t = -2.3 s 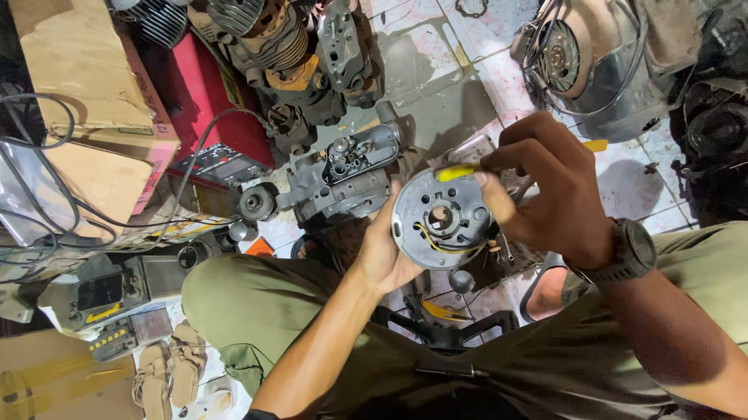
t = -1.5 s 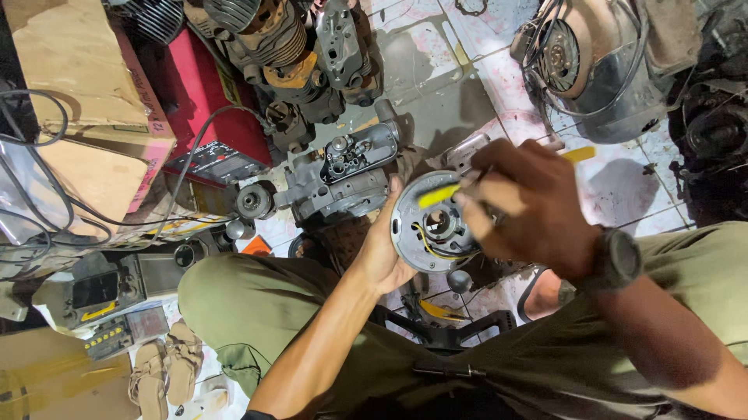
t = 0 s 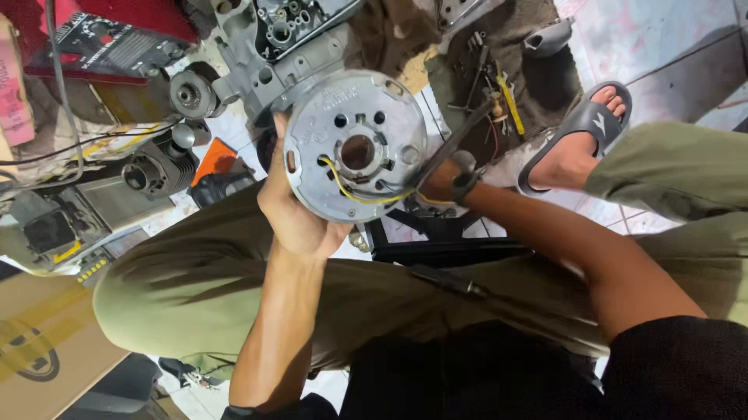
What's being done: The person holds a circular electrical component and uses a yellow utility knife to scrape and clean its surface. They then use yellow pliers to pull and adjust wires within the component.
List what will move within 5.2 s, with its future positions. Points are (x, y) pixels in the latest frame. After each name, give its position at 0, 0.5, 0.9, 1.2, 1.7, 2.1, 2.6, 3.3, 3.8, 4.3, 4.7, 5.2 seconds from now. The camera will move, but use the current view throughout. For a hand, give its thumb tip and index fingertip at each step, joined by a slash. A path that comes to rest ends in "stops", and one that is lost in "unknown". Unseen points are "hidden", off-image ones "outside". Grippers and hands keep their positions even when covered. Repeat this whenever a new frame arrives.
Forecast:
round metal stator plate with wires: (356, 147) (337, 132) (355, 151) (390, 158) (402, 167) (407, 157) stops
yellow utility knife: hidden (410, 178) outside hidden (670, 24) (670, 32) (644, 47) (640, 72) (637, 75) (681, 84) (632, 130) (655, 88)
left hand: (281, 125)/(333, 107) (250, 104)/(314, 84) (265, 98)/(345, 90) (298, 103)/(412, 74) (320, 103)/(423, 86) (340, 86)/(432, 81) (338, 90)/(430, 95) (342, 93)/(427, 102) (344, 90)/(428, 89) (340, 86)/(431, 88) (336, 82)/(429, 85) (334, 81)/(428, 90)
right hand: (421, 157)/(424, 160) (421, 192)/(432, 193) outside/(515, 2) unknown

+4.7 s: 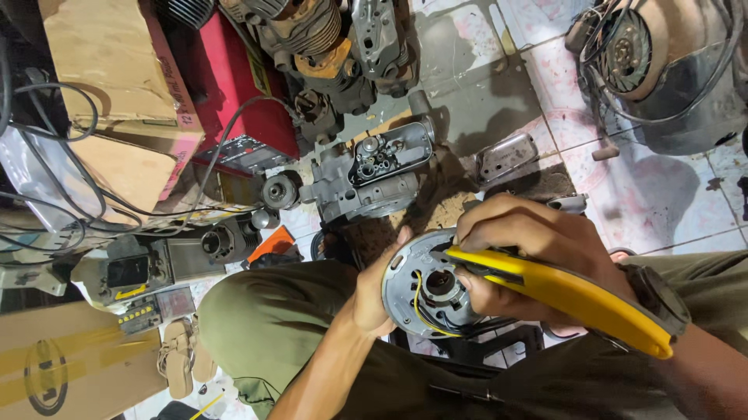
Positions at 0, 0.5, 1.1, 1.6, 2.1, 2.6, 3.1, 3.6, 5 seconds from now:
yellow utility knife: (561, 292) (568, 273) (558, 284) (560, 287) (558, 286) (558, 285) (562, 281) (563, 281) (576, 266)

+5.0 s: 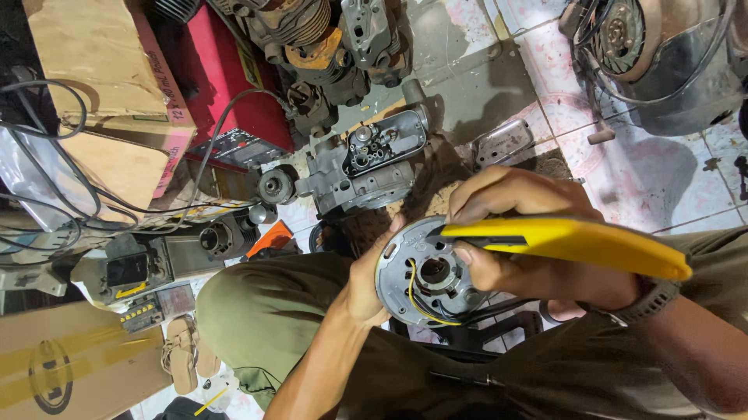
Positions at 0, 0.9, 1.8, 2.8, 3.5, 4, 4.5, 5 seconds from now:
yellow utility knife: (563, 240) (561, 259) (566, 274) (549, 277) (551, 274) (550, 277) (566, 258) (563, 267)
right hand: (461, 259)/(462, 228) (461, 276)/(449, 234) (462, 283)/(457, 242) (448, 278)/(447, 240) (452, 276)/(450, 239) (453, 280)/(448, 243) (458, 271)/(457, 232) (459, 274)/(454, 237)

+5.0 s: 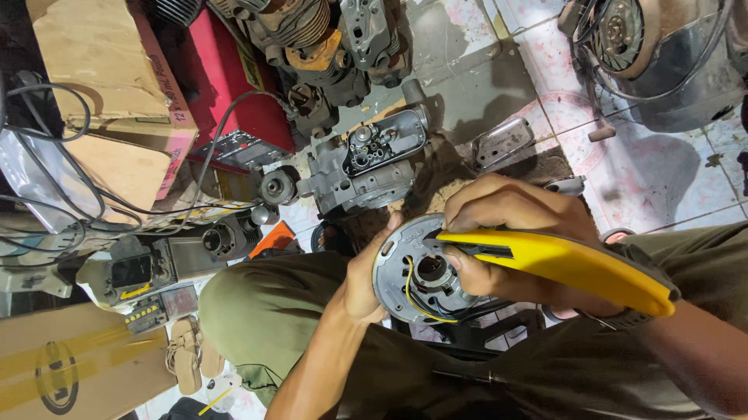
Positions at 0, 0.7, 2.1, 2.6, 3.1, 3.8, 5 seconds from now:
yellow utility knife: (557, 260) (560, 257) (545, 261) (546, 259) (548, 260) (547, 263) (549, 245)

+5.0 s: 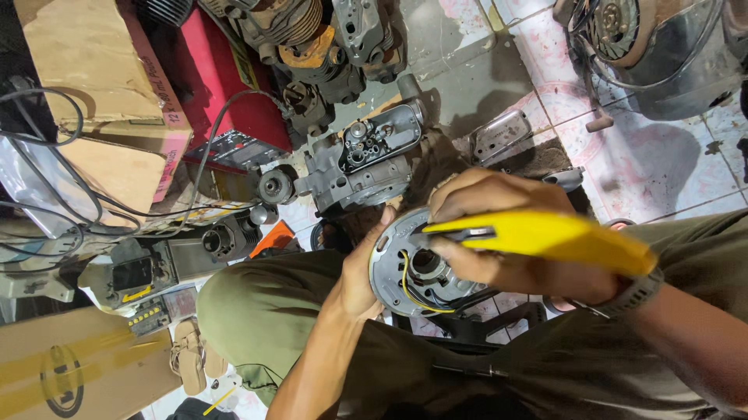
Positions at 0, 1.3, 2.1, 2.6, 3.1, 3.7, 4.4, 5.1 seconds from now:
yellow utility knife: (540, 236) (538, 263) (537, 250) (537, 251) (535, 245) (547, 250) (553, 243) (545, 244)
left hand: (390, 215)/(436, 226) (388, 218)/(439, 216) (391, 214)/(434, 215) (391, 215)/(434, 210) (392, 218)/(439, 217) (393, 218)/(432, 219) (392, 220)/(436, 226) (395, 219)/(440, 213)

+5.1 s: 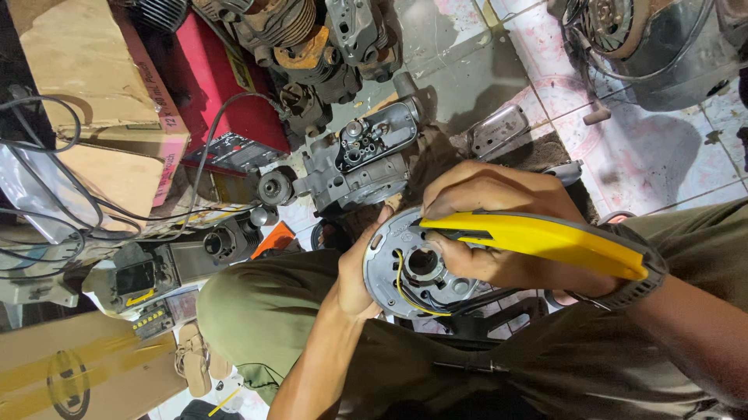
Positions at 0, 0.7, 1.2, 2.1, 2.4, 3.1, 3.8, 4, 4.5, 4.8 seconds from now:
yellow utility knife: (535, 237) (540, 240) (540, 244) (535, 264) (551, 236) (540, 258) (543, 245) (544, 241) stops
left hand: (389, 216)/(434, 209) (389, 214)/(419, 216) (386, 214)/(435, 220) (385, 212)/(432, 223) (383, 215)/(433, 219) (387, 216)/(435, 222) (390, 219)/(439, 220) (389, 218)/(438, 219) (393, 220)/(442, 223) (395, 219)/(446, 222)
right hand: (432, 246)/(429, 217) (435, 247)/(431, 223) (440, 255)/(435, 235) (431, 261)/(431, 239) (441, 258)/(437, 225) (437, 257)/(434, 228) (436, 248)/(429, 227) stops

